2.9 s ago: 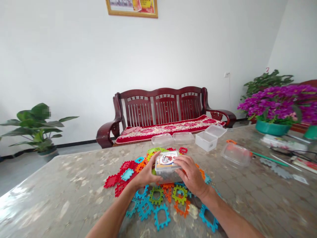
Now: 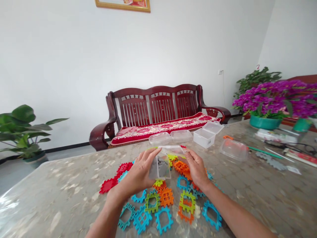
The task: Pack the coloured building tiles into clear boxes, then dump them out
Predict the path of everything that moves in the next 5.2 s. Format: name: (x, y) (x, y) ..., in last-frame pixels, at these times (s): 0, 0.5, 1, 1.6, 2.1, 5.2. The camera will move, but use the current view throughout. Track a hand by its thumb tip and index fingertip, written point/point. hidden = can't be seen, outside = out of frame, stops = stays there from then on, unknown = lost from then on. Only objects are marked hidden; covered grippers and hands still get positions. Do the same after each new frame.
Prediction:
clear hinged box with labelled lid: (161, 165) (156, 163) (155, 154) (155, 150) (155, 150) (262, 172)
left hand: (158, 177)/(162, 148) (149, 173)/(147, 147) (154, 166)/(143, 148) (151, 163)/(145, 144) (151, 162)/(145, 140) (163, 184)/(167, 173)
right hand: (186, 152)/(180, 150) (188, 154)/(184, 153) (189, 153)/(186, 152) (191, 154)/(188, 153) (193, 154)/(191, 154) (211, 149)/(214, 143)

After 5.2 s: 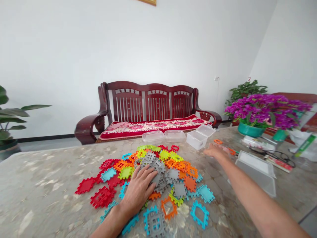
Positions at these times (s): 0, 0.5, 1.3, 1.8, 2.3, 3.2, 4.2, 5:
shallow clear plastic tub: (218, 151) (216, 150) (200, 149) (160, 171) (151, 166) (126, 141) (130, 140) (130, 140)
left hand: (154, 183)/(159, 173) (154, 183)/(159, 173) (153, 181)/(158, 171) (153, 185)/(165, 152) (146, 182)/(155, 151) (122, 148)/(123, 138) (119, 146)/(122, 138) (154, 173)/(155, 158)
right hand: (203, 151)/(206, 146) (203, 147)/(209, 141) (195, 157)/(200, 145) (174, 184)/(157, 171) (162, 179)/(147, 169) (191, 155)/(189, 153) (189, 155)/(187, 153) (184, 159)/(183, 150)

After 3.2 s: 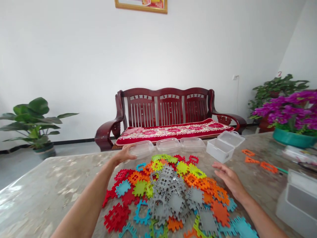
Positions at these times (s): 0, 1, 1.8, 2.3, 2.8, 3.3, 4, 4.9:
clear hinged box with labelled lid: (300, 205) (300, 205) (300, 205) (300, 205) (265, 169) (265, 167) (262, 168) (262, 168)
left hand: (136, 157)/(137, 146) (133, 155)/(136, 146) (172, 192)/(172, 172) (166, 227)/(168, 198) (169, 226)/(171, 197) (169, 231)/(174, 200) (172, 227)/(175, 199) (173, 228)/(175, 199)
right hand: (215, 171)/(212, 167) (213, 169)/(209, 166) (207, 175)/(205, 163) (277, 193)/(265, 179) (237, 163)/(228, 156) (233, 164)/(225, 156) (220, 176)/(213, 175) (220, 169)/(216, 161)

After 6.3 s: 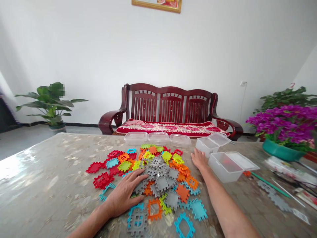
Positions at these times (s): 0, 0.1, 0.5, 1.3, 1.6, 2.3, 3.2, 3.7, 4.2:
left hand: (141, 195)/(148, 176) (142, 195)/(148, 176) (142, 196)/(148, 177) (140, 192)/(147, 173) (140, 180)/(146, 169) (151, 209)/(153, 174) (155, 186)/(160, 182) (146, 153)/(145, 149) (151, 163)/(149, 148)
right hand: (192, 154)/(192, 150) (192, 155)/(192, 151) (195, 160)/(193, 157) (168, 172)/(169, 159) (161, 171)/(161, 158) (173, 159)/(173, 152) (168, 171)/(167, 168) (166, 147)/(165, 145) (161, 147)/(163, 148)

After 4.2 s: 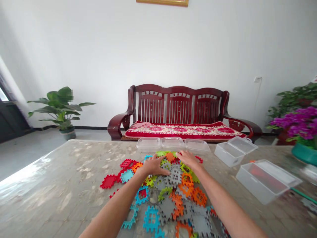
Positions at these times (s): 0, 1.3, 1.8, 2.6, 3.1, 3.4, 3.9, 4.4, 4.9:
pile of coloured building tiles: (170, 188) (172, 194) (169, 193) (169, 193) (169, 193) (171, 201) (170, 197) stops
left hand: (169, 175)/(164, 156) (161, 205)/(167, 185) (160, 184)/(163, 183) (160, 184)/(163, 183) (159, 181)/(161, 179) (156, 175)/(157, 176) (157, 160)/(156, 154) (150, 164)/(154, 161) (159, 159)/(160, 158)
right hand: (177, 155)/(178, 155) (193, 162)/(192, 161) (182, 152)/(179, 148) (179, 150)/(174, 150) (197, 165)/(193, 160) (198, 179)/(195, 170) (206, 176)/(202, 172) stops

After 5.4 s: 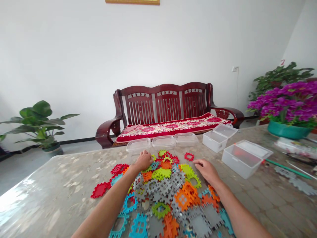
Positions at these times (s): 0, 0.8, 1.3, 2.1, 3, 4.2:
pile of coloured building tiles: (162, 190) (163, 190) (163, 190) (163, 196) (159, 191) (156, 187)
left hand: (152, 160)/(152, 161) (169, 156)/(161, 152) (166, 151)/(164, 150) outside/(176, 202) (181, 230)/(180, 226) outside/(171, 223)
right hand: (197, 165)/(192, 163) (196, 164)/(192, 163) (196, 164)/(192, 163) (195, 160)/(191, 160) (212, 209)/(205, 189) (203, 216)/(195, 186)

